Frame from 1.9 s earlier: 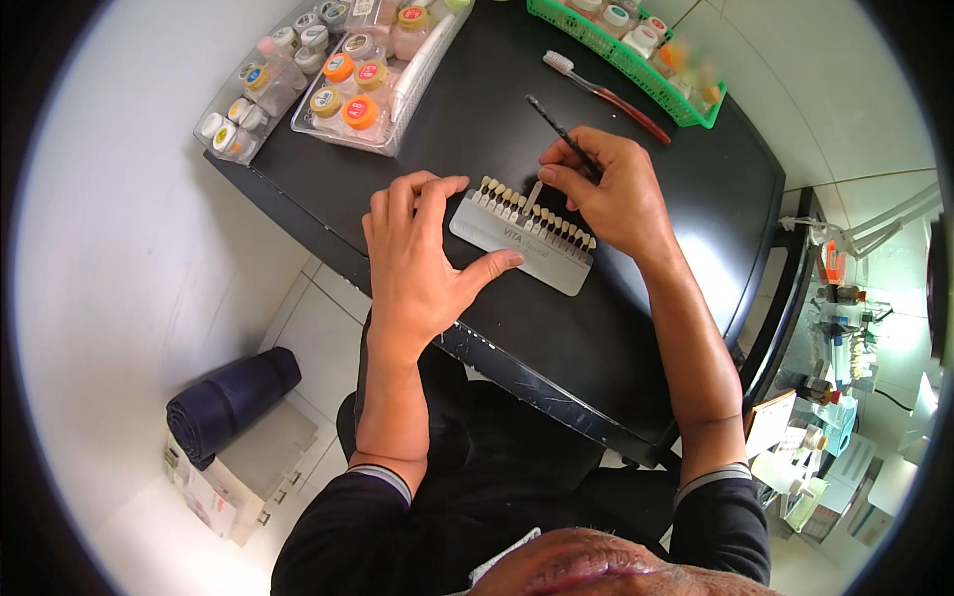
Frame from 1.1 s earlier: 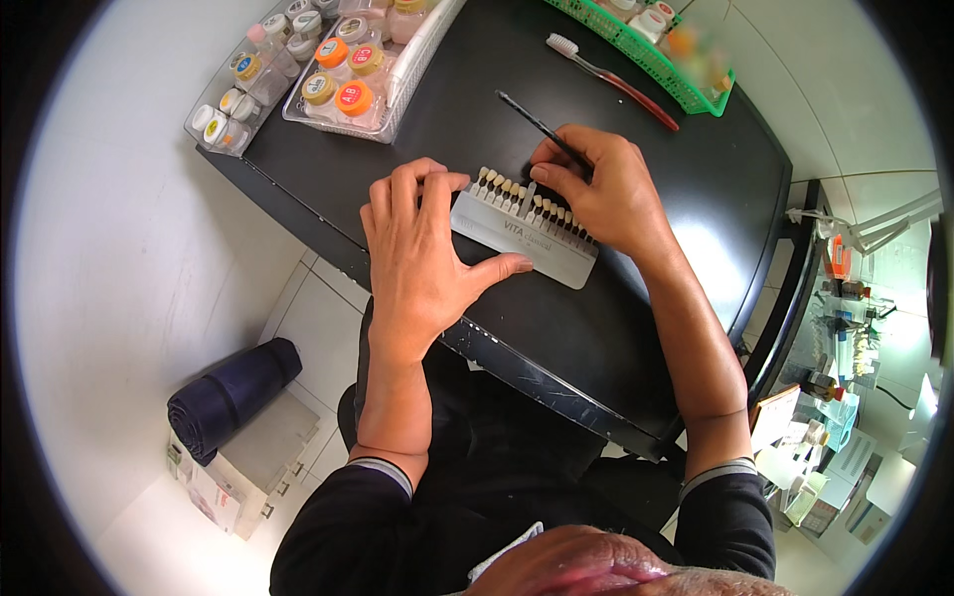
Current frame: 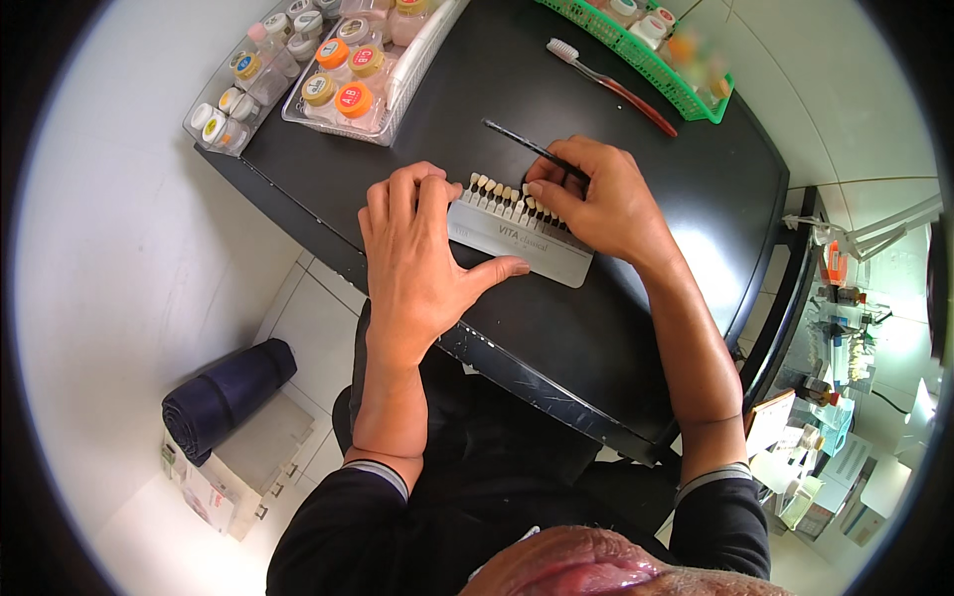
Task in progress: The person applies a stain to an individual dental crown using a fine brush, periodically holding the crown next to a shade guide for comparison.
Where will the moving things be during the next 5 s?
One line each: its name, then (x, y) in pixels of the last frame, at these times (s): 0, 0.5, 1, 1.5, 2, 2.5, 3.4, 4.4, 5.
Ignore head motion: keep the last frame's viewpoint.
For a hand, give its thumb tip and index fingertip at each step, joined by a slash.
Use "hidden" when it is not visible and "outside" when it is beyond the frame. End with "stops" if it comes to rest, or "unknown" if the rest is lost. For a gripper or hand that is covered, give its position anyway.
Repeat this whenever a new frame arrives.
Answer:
fine brush with black handle: (555, 158) (542, 170) (548, 162) (542, 169) (554, 158) (568, 121) (607, 141) (619, 189) (577, 224)
grey VITA shade guide holder: (520, 235) (518, 236) (518, 234) (518, 234) (520, 233) (509, 216) stops
tooth shade tab on metal strip: (528, 210) (528, 210) (528, 210) (528, 210) (528, 207) (535, 178) (457, 195) (450, 189) (444, 188)
left hand: (512, 264)/(454, 190) (511, 262)/(454, 190) (507, 259)/(452, 184) (508, 260)/(451, 182) (506, 259)/(451, 181) (504, 231)/(444, 171) (458, 199)/(449, 203) (450, 196)/(444, 200) (454, 200)/(454, 176)
right hand: (537, 187)/(540, 176) (532, 197)/(537, 187) (541, 197)/(540, 185) (537, 202)/(540, 193) (538, 184)/(539, 196) (551, 146)/(551, 158) (577, 137)/(563, 154) (572, 167)/(562, 162) (527, 205)/(522, 194)

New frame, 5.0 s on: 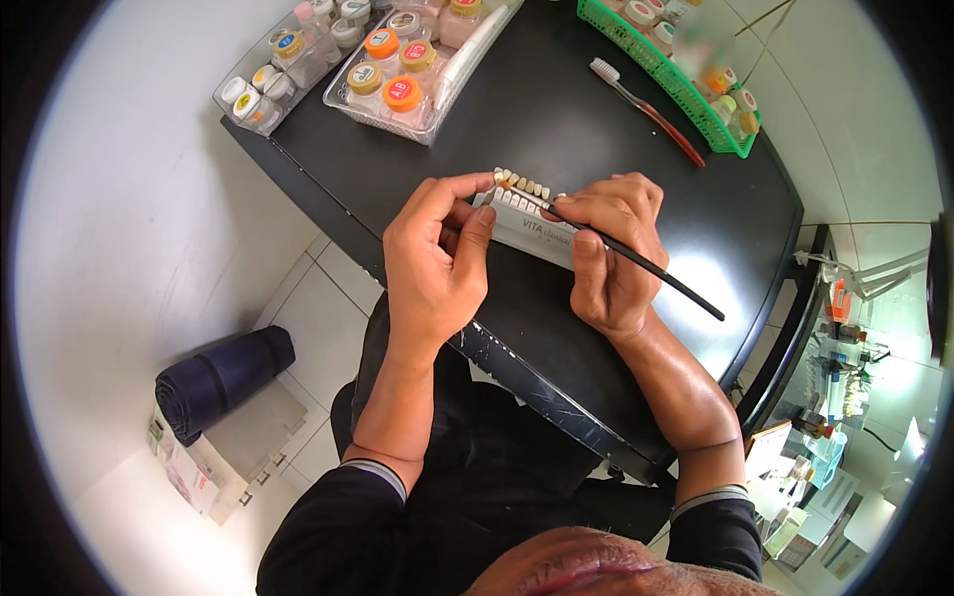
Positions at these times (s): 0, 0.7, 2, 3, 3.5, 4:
left hand: (488, 208)/(491, 184) (482, 211)/(498, 182) (470, 201)/(487, 177) (471, 205)/(492, 184) (475, 206)/(492, 189) (480, 209)/(493, 189)

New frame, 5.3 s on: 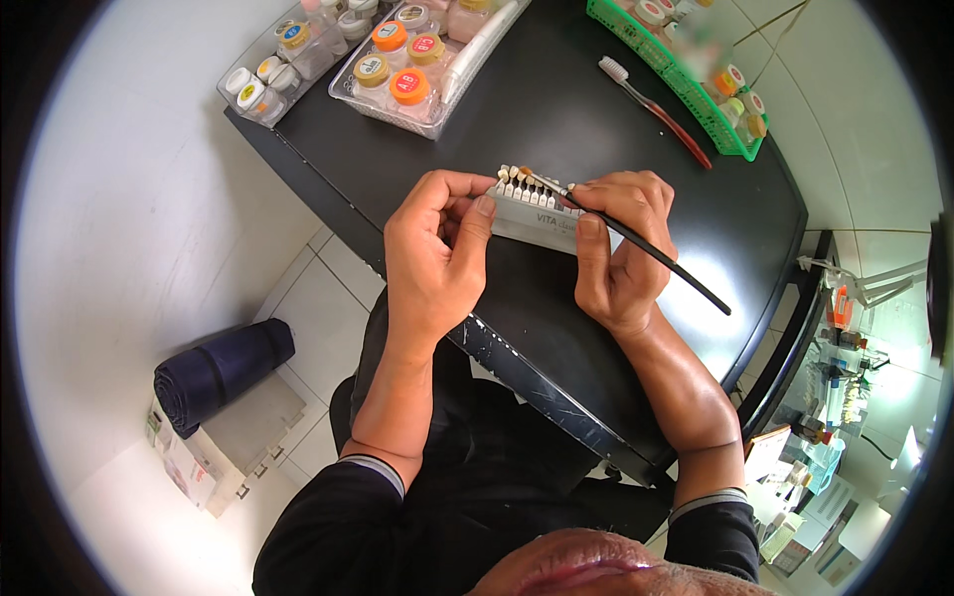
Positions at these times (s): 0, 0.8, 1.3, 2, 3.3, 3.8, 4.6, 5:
tooth shade tab on metal strip: (493, 185) (492, 185) (501, 197) (508, 202) stops
left hand: (490, 198)/(493, 184) (487, 197)/(490, 176) (495, 204)/(504, 190) (499, 209)/(513, 196) (493, 210)/(504, 201) stops

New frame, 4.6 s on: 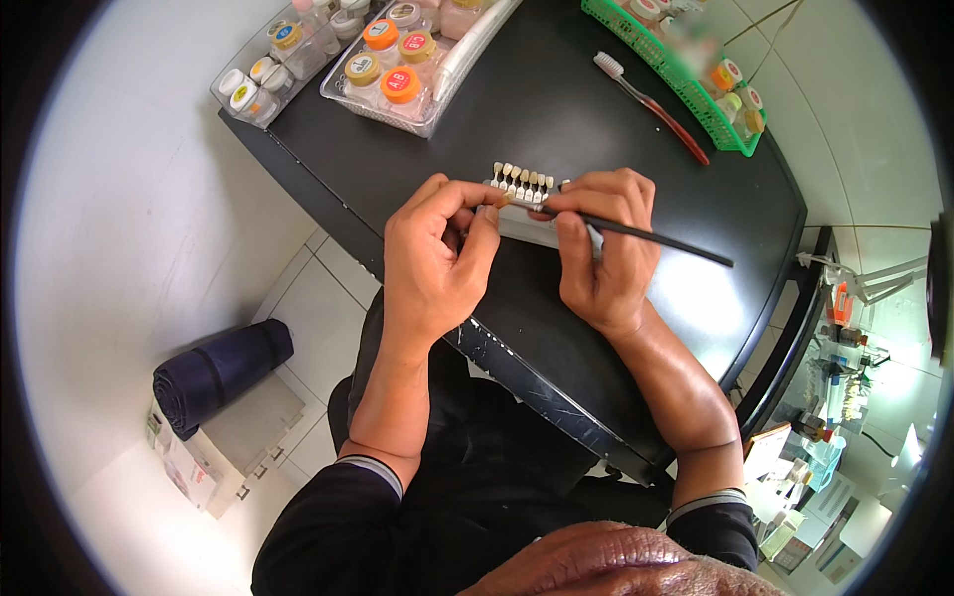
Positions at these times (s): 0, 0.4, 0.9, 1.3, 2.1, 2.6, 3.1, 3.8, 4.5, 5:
fine brush with black handle: (617, 226) (623, 222) (628, 205) (641, 204) (623, 237) (621, 226) (628, 212) (631, 219) (593, 231) (654, 190)
tooth shade tab on metal strip: (498, 204) (500, 203) (503, 203) (505, 203) (498, 210) (499, 208) (499, 207) (499, 206) (529, 211) (581, 181)
right hand: (559, 206)/(564, 198) (567, 199)/(570, 194) (577, 191)/(574, 188) (587, 186)/(585, 181) (573, 207)/(570, 204) (562, 206)/(559, 203) (568, 198)/(570, 192) (578, 197)/(575, 194) (588, 221)/(550, 207) (612, 178)/(601, 157)

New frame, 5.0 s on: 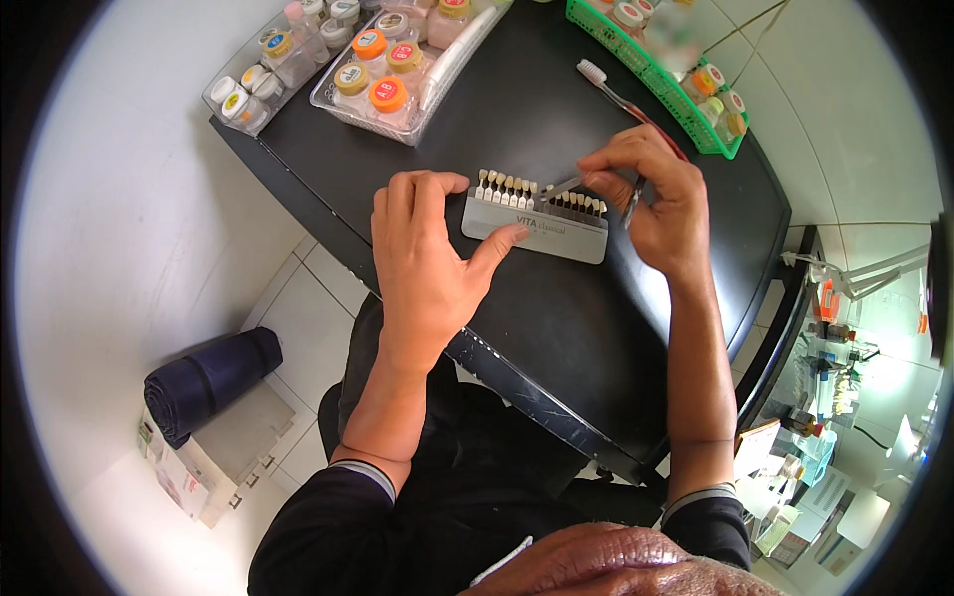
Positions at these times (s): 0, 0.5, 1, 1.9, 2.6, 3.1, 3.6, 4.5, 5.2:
fine brush with black handle: (637, 194) (605, 192) (580, 192) (584, 176) (589, 186) (584, 190) (565, 187) (594, 180) (655, 162)
grey VITA shade guide holder: (535, 222) (538, 241) (539, 243) (540, 242) (540, 240) (539, 240) (535, 235) (527, 216) (527, 216)
tooth shade tab on metal strip: (565, 186) (563, 209) (554, 213) (553, 214) (536, 194) stops
tooth shade tab on metal strip: hidden (556, 223) (556, 223) (556, 223) (556, 223) (556, 223) (552, 216) (531, 213) (523, 251)
left hand: (506, 221)/(466, 185) (504, 241)/(479, 187) (523, 267)/(491, 185) (520, 267)/(493, 204) unknown
right hand: (596, 183)/(585, 163) (590, 195)/(572, 174) (571, 196)/(556, 181) (561, 190)/(574, 182) (560, 201)/(565, 186) (566, 213)/(570, 201) (561, 203)/(569, 196) (555, 195)/(565, 183) (645, 148)/(616, 162)

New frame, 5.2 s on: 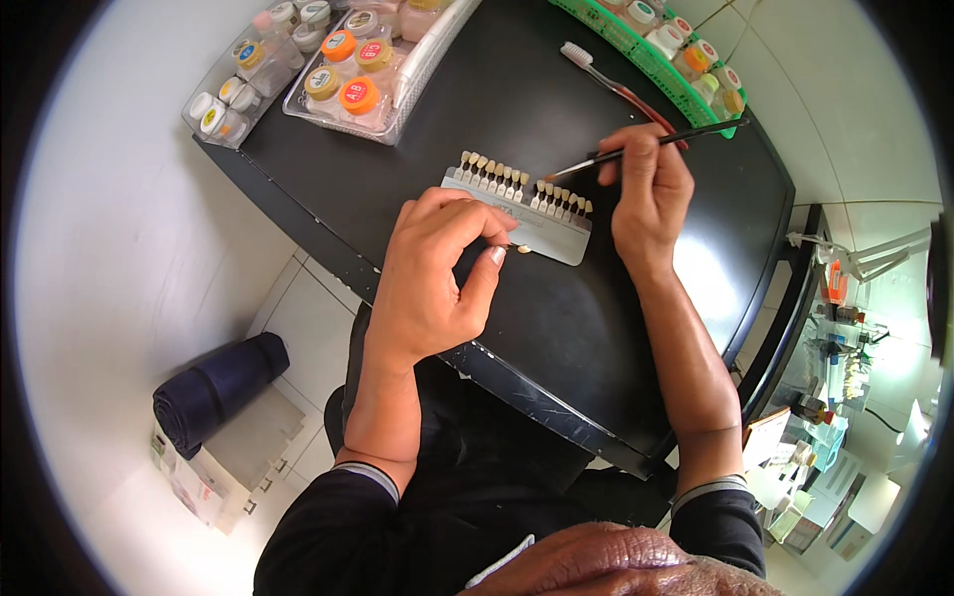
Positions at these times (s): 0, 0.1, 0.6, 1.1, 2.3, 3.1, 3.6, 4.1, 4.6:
fine brush with black handle: (647, 145) (642, 151) (636, 168) (627, 163) (591, 220) (589, 222) (592, 224) (590, 224) (584, 225)
tooth shade tab on metal strip: (511, 247) (510, 246) (512, 247) (511, 246) (467, 196) (467, 198) (469, 198) (468, 198) (483, 199)
left hand: (493, 249)/(493, 247) (491, 250)/(492, 247) (492, 251)/(494, 248) (492, 251)/(495, 245) (461, 222)/(471, 189) (459, 223)/(471, 191) (459, 217)/(474, 184) (459, 218)/(472, 186) (466, 214)/(475, 190)
right hand: (635, 130)/(606, 147) (616, 138)/(591, 155) (587, 156)/(579, 173) (569, 163)/(565, 176) (539, 209)/(531, 190) (526, 206)/(522, 199) (526, 209)/(522, 199) (525, 211)/(522, 200) (533, 199)/(523, 181)

